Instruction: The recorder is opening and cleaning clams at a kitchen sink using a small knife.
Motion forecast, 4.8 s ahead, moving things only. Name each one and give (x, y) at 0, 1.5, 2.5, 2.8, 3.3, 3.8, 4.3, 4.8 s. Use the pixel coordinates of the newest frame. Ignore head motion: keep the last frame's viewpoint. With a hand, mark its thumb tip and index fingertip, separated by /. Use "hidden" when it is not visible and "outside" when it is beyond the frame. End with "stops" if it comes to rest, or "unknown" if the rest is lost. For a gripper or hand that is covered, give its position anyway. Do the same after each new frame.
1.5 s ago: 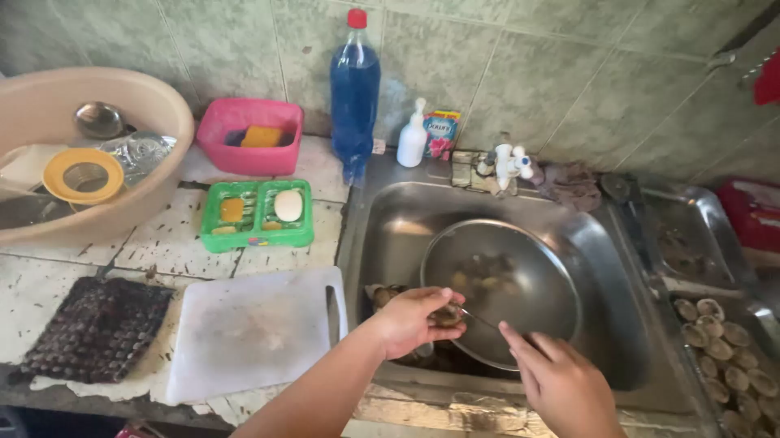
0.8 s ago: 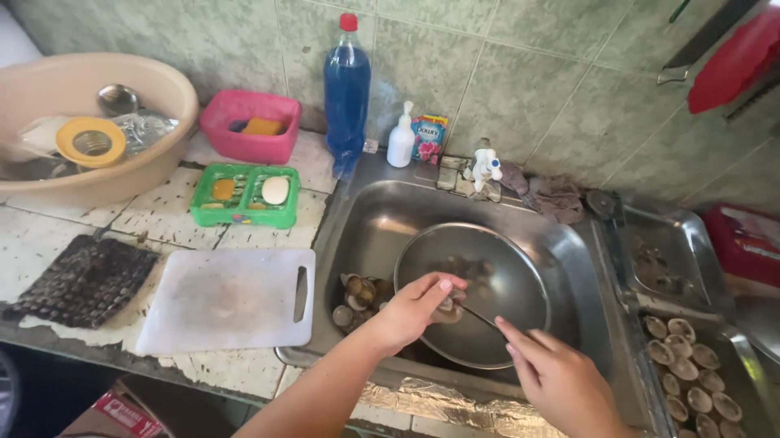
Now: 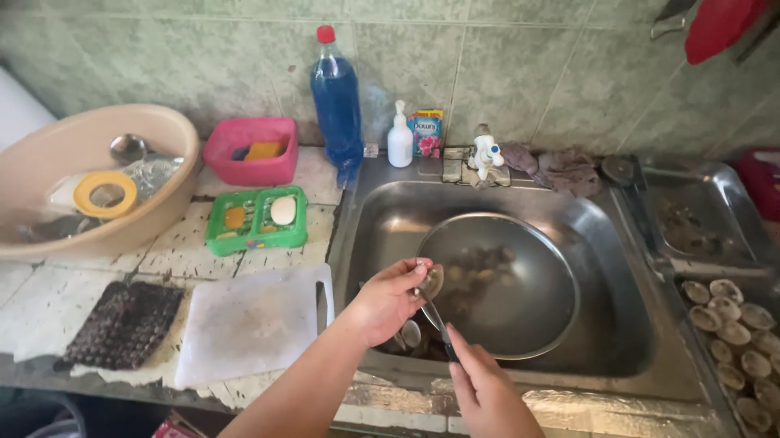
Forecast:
small knife with yellow and black handle: (446, 341) (465, 328) (445, 292) (438, 292) (430, 296) (437, 302) (447, 302) (462, 299)
clam: (429, 282) (417, 290) (415, 298) (411, 299) (402, 303) (410, 316) (421, 311) (433, 307)
empty clam shell half: hidden hidden (405, 279) (407, 277) (401, 278) (380, 308) (393, 288) hidden
left hand: (419, 267)/(427, 265) (428, 289)/(430, 278) (402, 264)/(413, 277) (405, 262)/(412, 279) (393, 257)/(407, 284) (387, 301)/(404, 300) (376, 293)/(388, 289) (379, 301)/(379, 293)
right hand: (450, 370)/(450, 325) (448, 329)/(444, 327) (422, 299)/(418, 303) (416, 300)/(412, 303) (407, 308)/(408, 309) (418, 314)/(417, 321) (425, 320)/(425, 327) (439, 312)/(435, 319)

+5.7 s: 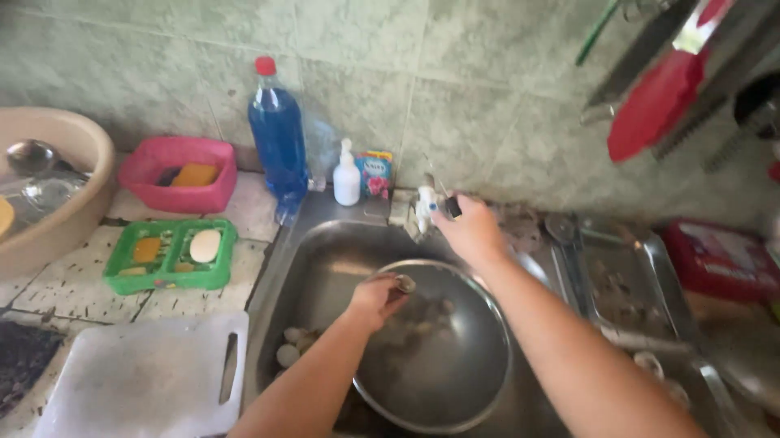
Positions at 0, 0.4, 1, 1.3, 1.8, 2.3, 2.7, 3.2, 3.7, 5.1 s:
small knife with yellow and black handle: (452, 204) (430, 223) (429, 212) (464, 220) (501, 325) (551, 347) (584, 369) (644, 367) (637, 383) (776, 437)
clam: (403, 285) (412, 254) (416, 260) (405, 266) (432, 277) (515, 325) (571, 378) (595, 383) (658, 390) outside
white faucet handle: (433, 206) (435, 209) (435, 223) (437, 203) stops
left hand: (396, 280)/(398, 274) (404, 261)/(406, 255) (407, 267)/(408, 261) (401, 272)/(401, 263) (415, 277)/(421, 264) (479, 315)/(482, 300) (520, 353)/(523, 344) (541, 358)/(541, 349) (593, 364)/(578, 354) (480, 394)/(477, 393)
right hand: (432, 214)/(450, 197) (440, 229)/(425, 212) (420, 216)/(443, 222) (449, 215)/(454, 237) (495, 324)/(483, 341) (532, 347)/(522, 337) (573, 380)/(541, 360) (614, 378)/(588, 353) (604, 393)/(595, 363) outside/(745, 430)

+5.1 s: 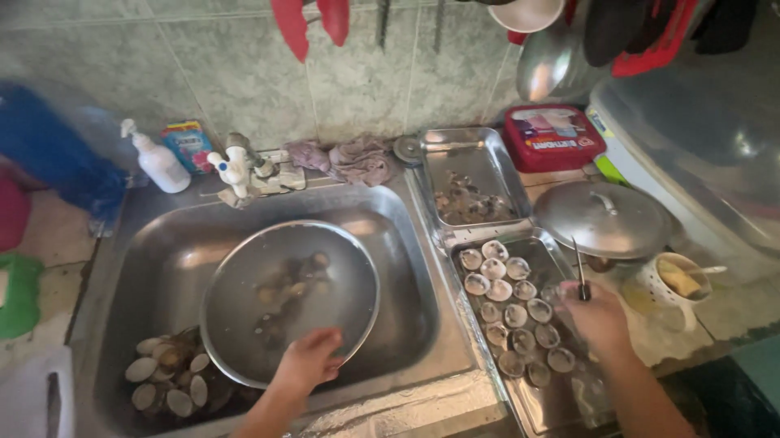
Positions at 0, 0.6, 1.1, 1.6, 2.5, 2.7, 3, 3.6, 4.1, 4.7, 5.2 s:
small knife with yellow and black handle: (584, 286) (577, 275) (519, 310) (461, 346) (238, 329) (98, 361) (50, 384) (33, 392) (13, 400) outside outside
clam: (555, 296) (520, 287) (520, 287) (520, 287) hidden hidden hidden hidden hidden hidden hidden
clam: hidden hidden hidden (272, 305) (1, 385) outside outside outside outside outside outside
left hand: (335, 337)/(340, 335) (274, 347)/(269, 339) (261, 320)/(258, 303) (271, 315)/(275, 295) (14, 397)/(4, 377) outside outside outside outside outside outside
right hand: (565, 294)/(564, 287) (558, 276)/(564, 274) unknown

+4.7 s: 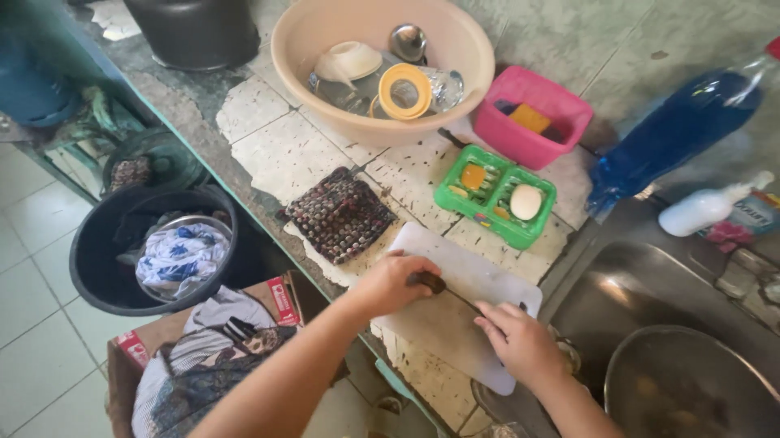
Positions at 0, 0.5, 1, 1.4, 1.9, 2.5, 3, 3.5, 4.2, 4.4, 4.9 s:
small knife with yellow and black handle: (480, 313) (487, 289) (497, 297) (512, 312) (497, 314) (507, 316) (552, 337) (565, 303) (679, 432) outside outside
clam: (429, 282) (429, 285) (443, 303) (446, 272) (454, 271) (470, 275) (482, 282) (522, 305) (606, 367) (625, 396) (685, 437)
left hand: (429, 292)/(436, 270) (429, 288)/(441, 286) (442, 313)/(455, 295) (444, 269)/(450, 263) (452, 258)/(457, 257) (460, 258)/(470, 266) (476, 272)/(485, 265) (511, 306)/(516, 300) (609, 371)/(604, 359) (633, 394)/(626, 387) (680, 429)/(678, 418)
right hand: (481, 324)/(479, 305) (502, 301)/(481, 290) (506, 310)/(481, 295) (506, 318)/(517, 298) (492, 332)/(499, 312) (504, 339)/(507, 310) (522, 339)/(538, 316) (546, 303)/(549, 302) outside/(682, 423) outside outside

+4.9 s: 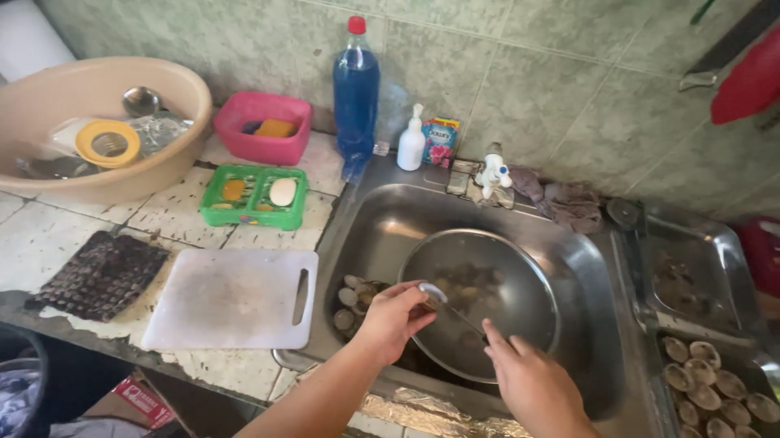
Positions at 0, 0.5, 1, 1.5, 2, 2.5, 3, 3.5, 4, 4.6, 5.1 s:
small knife with yellow and black handle: (483, 335) (492, 339) (501, 327) (500, 322) (443, 349) (427, 341) (449, 342) (428, 301) (425, 294) (428, 279) (429, 287)
clam: (431, 296) (439, 296) (441, 299) (436, 293) (402, 291) (393, 293) (383, 296) (388, 295) (384, 289) (377, 278) (379, 278)
left hand: (423, 291)/(427, 285) (426, 294)/(434, 286) (433, 308)/(443, 277) (441, 316)/(450, 295) (406, 283)/(409, 272) (396, 281)/(401, 275) (401, 278)/(391, 282) (398, 274)/(388, 267) (378, 262)/(386, 260) (384, 236)/(396, 251) (385, 237)/(396, 249)
right hand: (491, 358)/(486, 323) (499, 358)/(498, 328) (506, 344)/(503, 312) (508, 339)/(505, 310) (448, 365)/(451, 337) (435, 357)/(433, 323) (436, 348)/(443, 348) (399, 303)/(396, 304) (397, 295)/(392, 298) (428, 291)/(440, 280) (434, 295)/(442, 282)

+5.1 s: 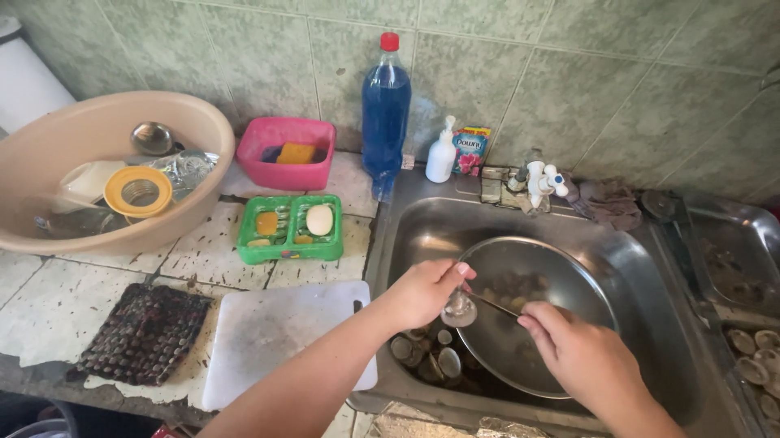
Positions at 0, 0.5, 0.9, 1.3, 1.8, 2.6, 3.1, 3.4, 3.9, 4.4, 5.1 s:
small knife with yellow and black handle: (517, 316) (522, 317) (524, 320) (530, 319) (549, 317) (522, 287) (484, 291) (488, 288) (484, 305) (521, 318) (546, 305)
clam: (458, 309) (459, 310) (462, 307) (469, 311) (486, 306) (467, 286) (459, 292) (451, 279) (447, 294) (451, 294) (476, 293)
left hand: (462, 266)/(468, 275) (469, 272)/(479, 283) (472, 270)/(481, 279) (478, 268)/(484, 282) (477, 268)/(494, 275) (447, 287)/(457, 253) (431, 292)/(438, 278) (434, 275)/(439, 258) (451, 278)/(462, 268) (454, 253)/(470, 259) (473, 239)/(501, 267)
right hand: (525, 324)/(530, 309) (532, 327)/(538, 312) (534, 332)/(539, 318) (536, 332)/(545, 317) (530, 319)/(518, 315) (489, 286)/(480, 288) (464, 293)/(469, 308) (465, 295)/(463, 301) (453, 310)/(443, 311) (522, 336)/(523, 318) (543, 323)/(546, 300)

